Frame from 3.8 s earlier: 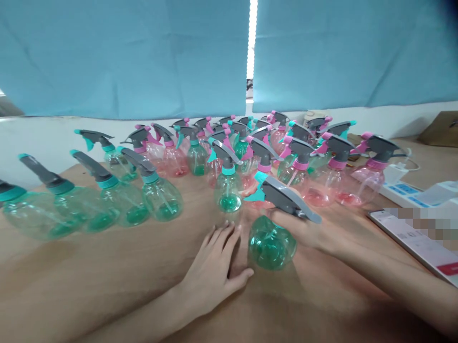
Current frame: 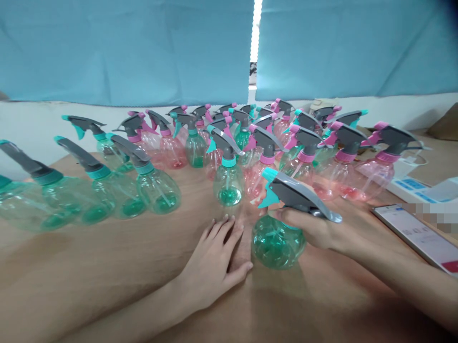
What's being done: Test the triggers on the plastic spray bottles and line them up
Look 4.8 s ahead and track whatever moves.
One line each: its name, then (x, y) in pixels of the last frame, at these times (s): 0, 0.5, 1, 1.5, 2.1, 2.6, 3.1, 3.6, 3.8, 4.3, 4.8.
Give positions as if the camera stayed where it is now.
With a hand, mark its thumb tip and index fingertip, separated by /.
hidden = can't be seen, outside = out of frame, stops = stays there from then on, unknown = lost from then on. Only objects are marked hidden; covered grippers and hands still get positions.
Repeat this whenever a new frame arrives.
right hand: (275, 214)/(272, 211) (274, 215)/(259, 206) (277, 215)/(255, 200) (276, 215)/(253, 200) (278, 214)/(285, 217) unknown

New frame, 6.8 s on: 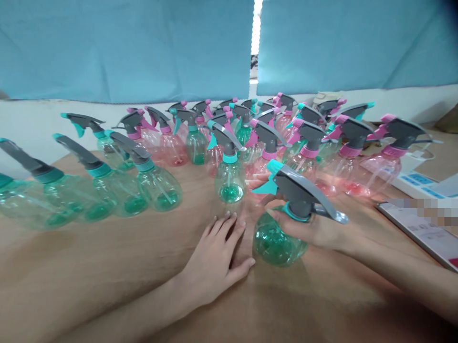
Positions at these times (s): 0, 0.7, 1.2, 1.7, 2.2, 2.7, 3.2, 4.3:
green spray bottle: (284, 221) (285, 223) (285, 224) (285, 225) (282, 223) (193, 202) (190, 182) (193, 173)
left hand: (253, 259)/(247, 225) (251, 260)/(246, 225) (252, 259)/(246, 226) (250, 260)/(247, 224) (247, 259)/(245, 229) (183, 264)/(185, 244) (193, 256)/(197, 241) (199, 243)/(205, 231)
right hand: (273, 213)/(261, 199) (276, 214)/(273, 214) unknown

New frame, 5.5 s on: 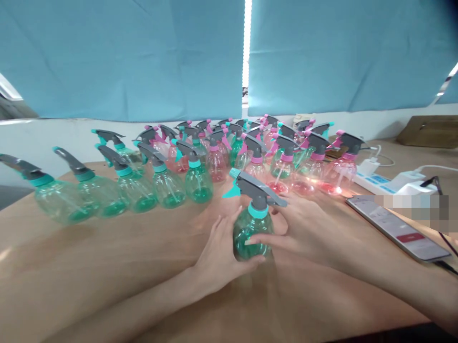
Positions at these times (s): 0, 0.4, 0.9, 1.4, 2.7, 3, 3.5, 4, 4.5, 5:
green spray bottle: (255, 221) (267, 219) (259, 212) (260, 206) stops
left hand: (262, 256)/(252, 213) (274, 253)/(263, 207) (263, 250)/(253, 209) (240, 242)/(237, 215) stops
right hand: (249, 237)/(259, 216) (249, 204)/(245, 186) (241, 190)/(239, 185) (242, 187)/(237, 183) (246, 191)/(235, 180) (246, 191)/(236, 179) (245, 191)/(235, 185) (245, 191)/(245, 197) (246, 191)/(248, 201) (246, 190)/(257, 197)

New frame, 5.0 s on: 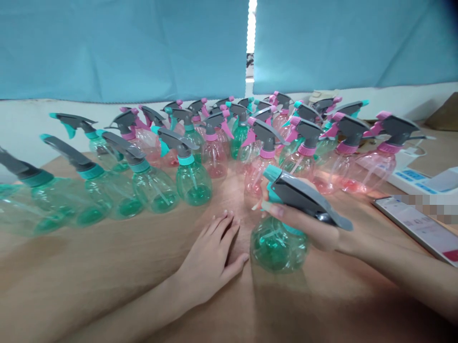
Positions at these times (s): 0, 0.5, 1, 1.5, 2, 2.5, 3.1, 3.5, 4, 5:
right hand: (260, 207)/(276, 216) (260, 205)/(299, 222) (260, 207)/(296, 231) (260, 213)/(247, 213) (258, 209)/(247, 205) (264, 208)/(267, 210) (261, 207)/(244, 194) (261, 206)/(244, 189) (259, 206)/(272, 223) (262, 208)/(245, 202)

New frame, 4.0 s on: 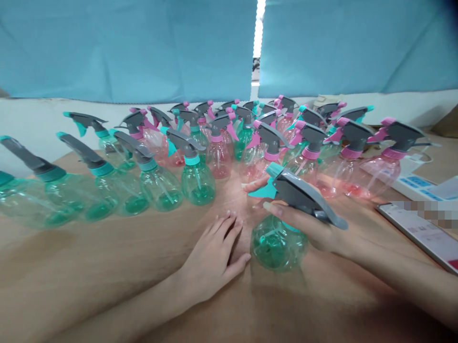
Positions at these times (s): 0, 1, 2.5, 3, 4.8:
right hand: (264, 206)/(275, 223) (266, 208)/(250, 202) (269, 205)/(305, 218) (268, 203)/(301, 219) (290, 231)/(288, 204)

